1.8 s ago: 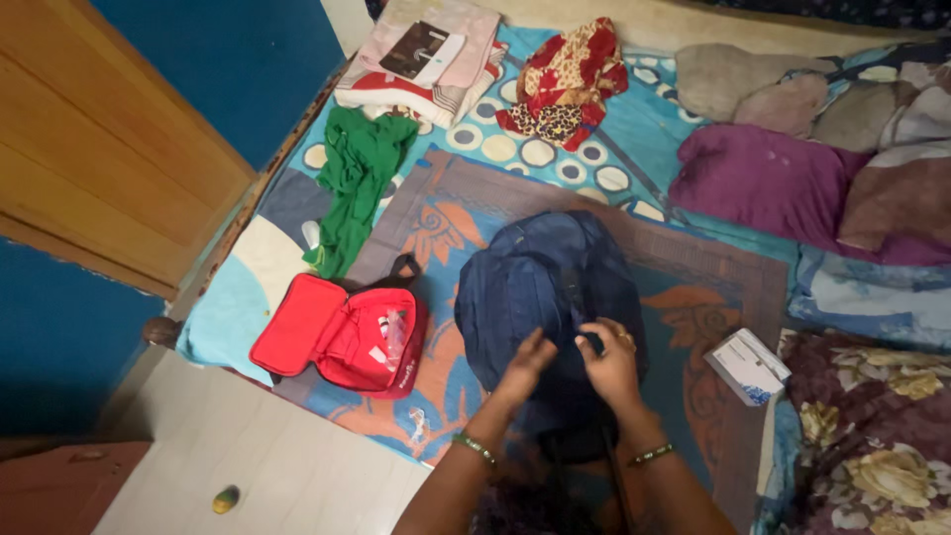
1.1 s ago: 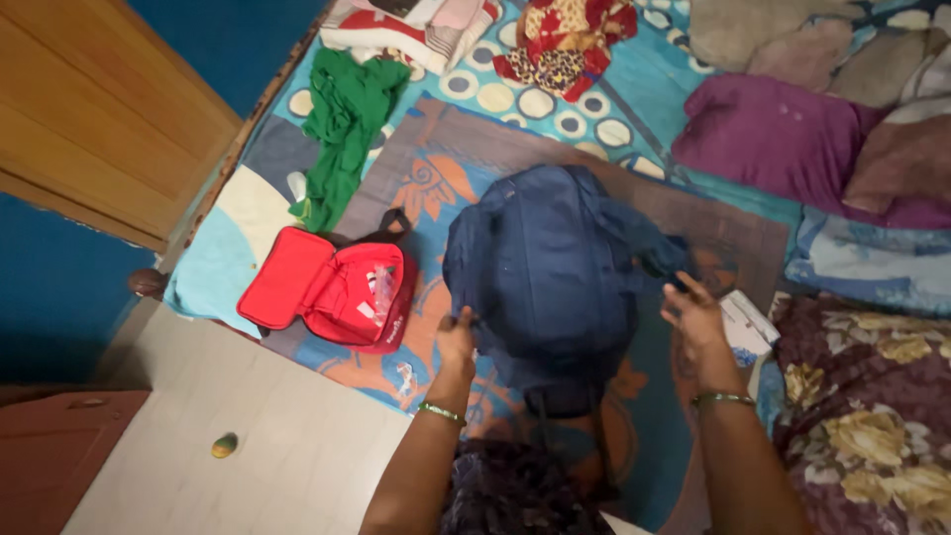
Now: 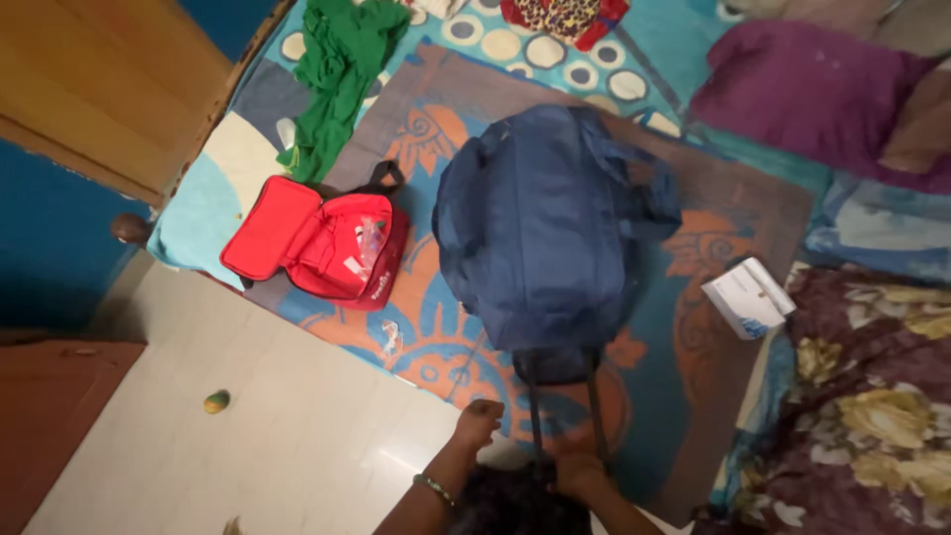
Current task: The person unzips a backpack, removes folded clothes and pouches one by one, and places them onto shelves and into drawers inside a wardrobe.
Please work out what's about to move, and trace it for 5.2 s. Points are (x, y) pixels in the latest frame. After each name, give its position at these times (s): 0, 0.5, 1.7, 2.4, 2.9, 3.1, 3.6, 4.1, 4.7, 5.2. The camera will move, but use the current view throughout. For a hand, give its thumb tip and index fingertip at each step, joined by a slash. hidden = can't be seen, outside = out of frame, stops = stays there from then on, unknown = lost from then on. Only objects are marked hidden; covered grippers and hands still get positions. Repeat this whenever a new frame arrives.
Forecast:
navy blue trolley backpack: (541, 232) (567, 227) (559, 257) (543, 237) (536, 243) (523, 242) (537, 242) (519, 263) (521, 275) (544, 287)
left hand: (502, 407)/(502, 407) (541, 328)/(556, 325) (509, 274)/(523, 284) (546, 185)/(510, 180) (528, 226)/(489, 221) (532, 228)/(493, 223) (544, 213)/(509, 209) (627, 240)/(596, 225) (606, 236)/(594, 226) (533, 270)/(523, 277)
right hand: (547, 489)/(563, 469) outside/(598, 506) (677, 138)/(630, 160) (662, 234)/(653, 213) (659, 264)/(650, 246) (649, 205)/(640, 191) (626, 228)/(636, 196) (587, 272)/(618, 230) (599, 276)/(621, 261) (601, 301)/(636, 282)

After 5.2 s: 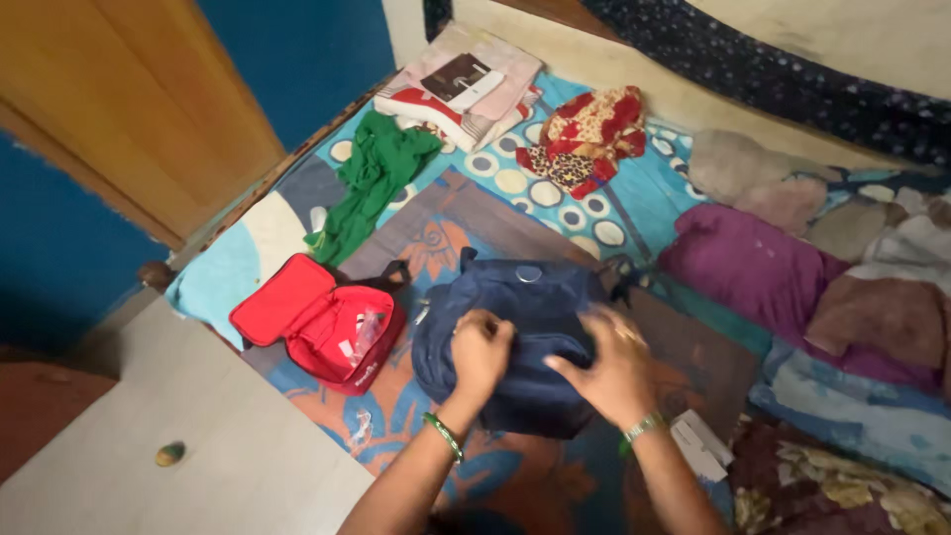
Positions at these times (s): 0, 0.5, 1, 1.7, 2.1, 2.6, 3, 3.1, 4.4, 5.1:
navy blue trolley backpack: (513, 345) (517, 394) (506, 433) (510, 514) (503, 509) (486, 492) (503, 454) (507, 443) (497, 443) (492, 444)
left hand: (508, 325)/(498, 331) (489, 348)/(476, 350) (459, 382)/(451, 389) (488, 440)/(456, 406) (427, 452)/(435, 445) (449, 453)/(422, 429) (513, 452)/(502, 414) (512, 446)/(499, 404) (483, 503)/(477, 458) (460, 500)/(467, 472)
right hand: (562, 353)/(591, 340) (521, 380)/(548, 372) (519, 405)/(552, 406) (568, 414)/(612, 374) (566, 430)/(596, 410) (519, 389)/(532, 383) (583, 368)/(601, 373) (591, 390)/(602, 397) (528, 343)/(529, 340) (525, 357)/(532, 360)

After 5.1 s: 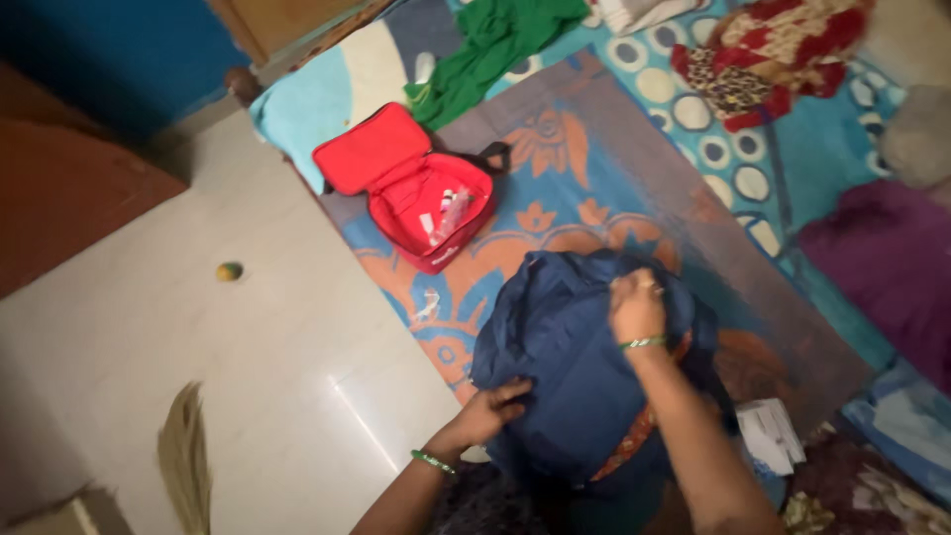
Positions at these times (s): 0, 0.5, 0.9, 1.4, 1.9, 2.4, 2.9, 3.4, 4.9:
navy blue trolley backpack: (591, 372) (612, 360) (596, 370) (579, 385) (571, 352) (595, 409) stops
orange floral garment: (630, 438) (630, 438) (630, 438) (630, 438) (573, 380) (640, 402) hidden outside outside
left hand: (523, 408)/(531, 382) (538, 381)/(542, 364) (565, 386)/(540, 349) (506, 508)/(493, 461) (521, 397)/(528, 397) (537, 359)/(551, 363) (577, 377)/(645, 386) (498, 342)/(508, 332) (667, 532)/(625, 421)
right hand: (618, 280)/(623, 285) (525, 440)/(528, 433) (538, 447)/(538, 431) (585, 419)/(574, 415) (536, 393)/(547, 364) (653, 346)/(652, 330) (677, 530)/(652, 510) (616, 511)/(595, 483) (823, 464)/(834, 426)

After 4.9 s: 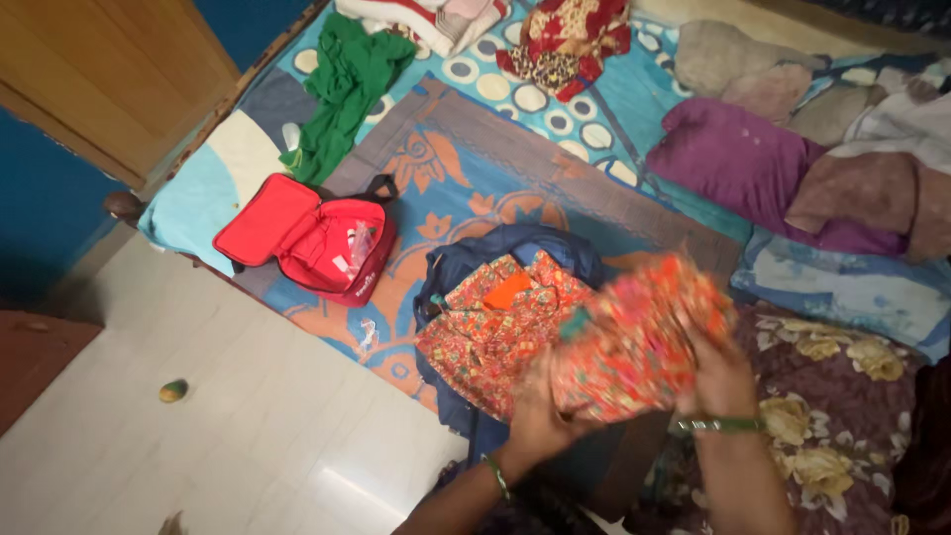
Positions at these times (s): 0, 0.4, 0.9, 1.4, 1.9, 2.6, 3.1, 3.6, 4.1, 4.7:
orange floral garment: (587, 342) (467, 200) (516, 354) (517, 356) (488, 335) (490, 338) (504, 375) outside outside hidden
left hand: (605, 422)/(549, 344) (459, 252)/(416, 199) (460, 351)/(465, 325) (535, 431)/(537, 354) (549, 457)/(545, 399) (547, 384)/(528, 359) (505, 399)/(516, 396) (496, 447)/(546, 472) outside outside
right hand: (682, 316)/(690, 290) (562, 119)/(524, 98) (661, 354)/(658, 329) (657, 384)/(658, 378) (578, 359)/(586, 363) (517, 331)/(533, 317) (534, 349)/(530, 340) outside/(569, 519) outside outside

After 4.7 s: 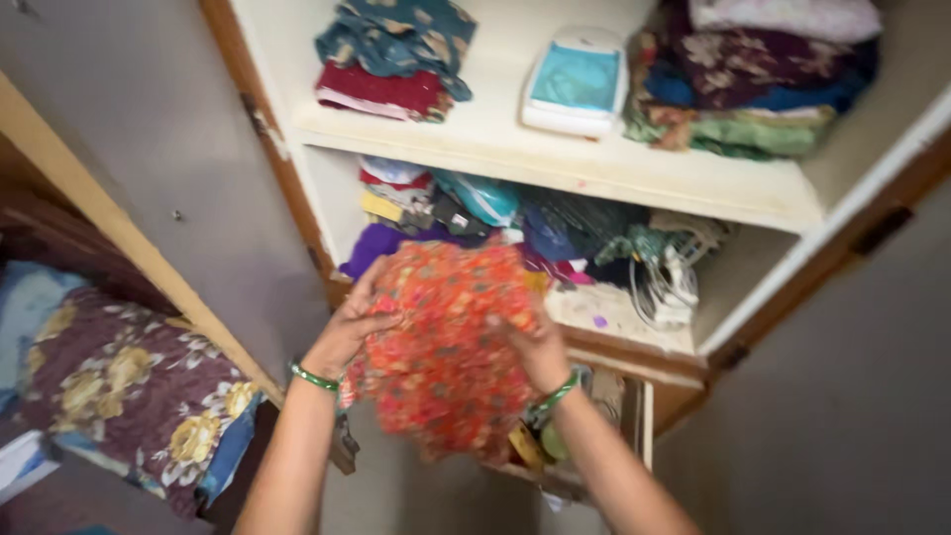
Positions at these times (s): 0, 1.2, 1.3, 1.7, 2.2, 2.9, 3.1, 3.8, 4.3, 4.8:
orange floral garment: (446, 345) outside outside (725, 9) outside hidden hidden hidden hidden hidden
left hand: (402, 317)/(390, 256) outside outside outside (613, 64)/(600, 33) outside/(181, 534) outside outside outside outside
right hand: (493, 320)/(504, 288) outside outside outside outside (216, 517)/(208, 518) outside outside outside outside

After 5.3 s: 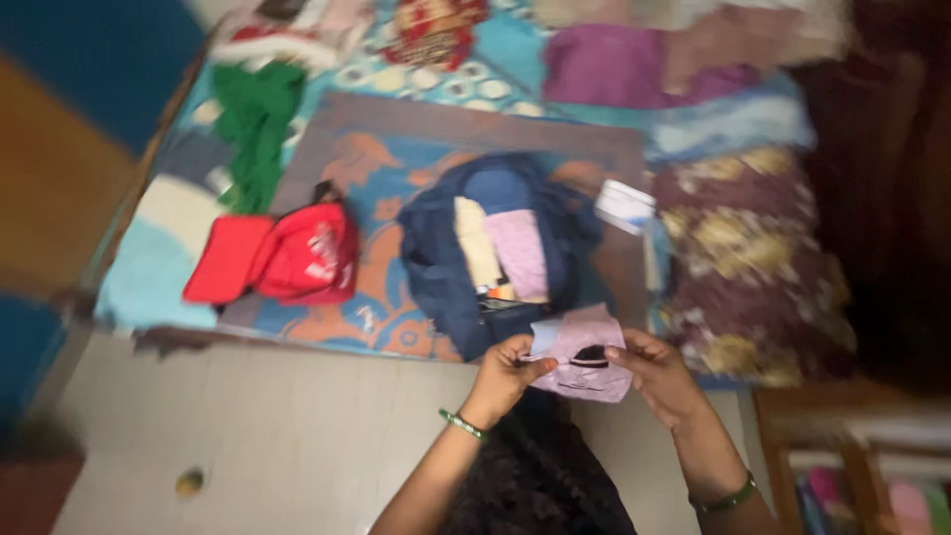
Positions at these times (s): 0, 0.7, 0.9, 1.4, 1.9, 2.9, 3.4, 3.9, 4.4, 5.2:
pink pouch with black stripes: (576, 357) outside outside outside outside outside hidden hidden hidden hidden
left hand: (556, 368)/(554, 352) outside outside outside outside outside outside outside outside outside
right hand: (609, 352)/(602, 336) outside outside outside outside outside outside outside outside outside

